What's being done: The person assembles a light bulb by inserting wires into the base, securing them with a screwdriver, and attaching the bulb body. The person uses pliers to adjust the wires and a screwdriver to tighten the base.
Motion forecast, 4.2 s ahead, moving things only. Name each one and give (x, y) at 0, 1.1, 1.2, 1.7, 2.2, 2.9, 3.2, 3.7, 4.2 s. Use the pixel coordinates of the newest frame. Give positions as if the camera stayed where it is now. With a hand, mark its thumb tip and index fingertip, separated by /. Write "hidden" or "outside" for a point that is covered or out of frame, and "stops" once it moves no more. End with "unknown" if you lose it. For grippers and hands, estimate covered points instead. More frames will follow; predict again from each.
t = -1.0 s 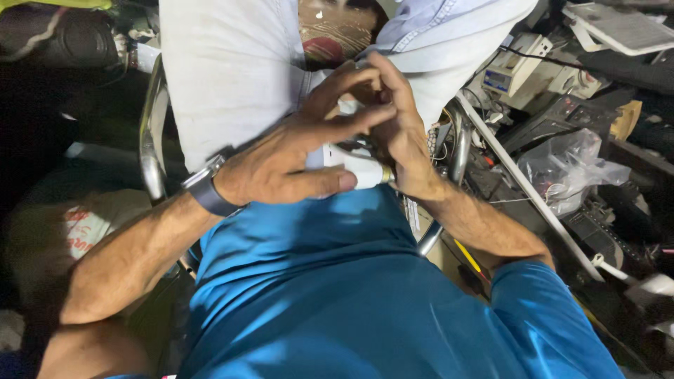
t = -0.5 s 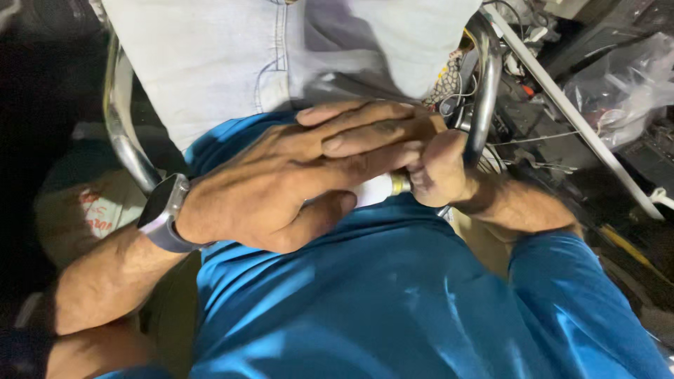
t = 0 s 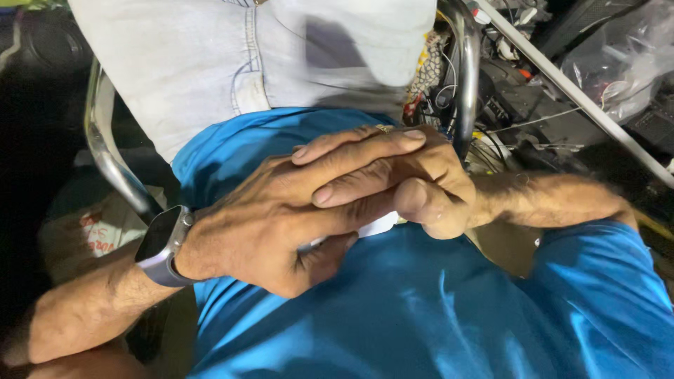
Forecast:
white LED light bulb: (369, 226) hidden hidden hidden (374, 283) (345, 188) (341, 172) (341, 158) (335, 182)
left hand: (330, 250)/(390, 217) (347, 287)/(398, 260) (349, 288)/(407, 244) (364, 310)/(419, 264) (349, 291)/(394, 261) (342, 187)/(361, 109) (344, 182)/(321, 122) (344, 193)/(347, 125) (331, 183)/(338, 129)
right hand: (418, 203)/(341, 196) (388, 249)/(343, 249) (387, 252)/(344, 252) (394, 317)/(345, 297) (377, 256)/(339, 252) (375, 39)/(312, 100) (389, 4)/(308, 68) outside/(306, 51) (516, 154)/(307, 135)

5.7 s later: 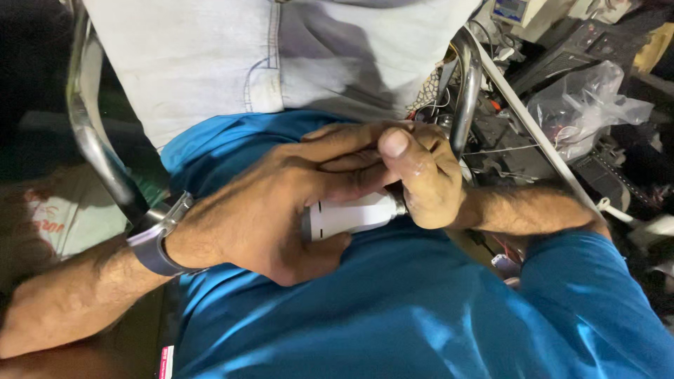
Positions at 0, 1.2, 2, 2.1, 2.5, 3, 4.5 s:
white LED light bulb: (351, 215) (348, 269) (332, 146) (331, 138) (333, 161) (352, 171) (316, 111)
left hand: (338, 249)/(398, 174) (345, 277)/(398, 235) (325, 171)/(326, 106) (323, 146)/(323, 104) (330, 197)/(334, 67) (350, 204)/(394, 128) (317, 130)/(314, 72)
right hand: (393, 142)/(344, 158) (384, 201)/(338, 216) outside/(316, 13) outside/(320, 10) (440, 112)/(303, 27) (415, 117)/(306, 139) outside

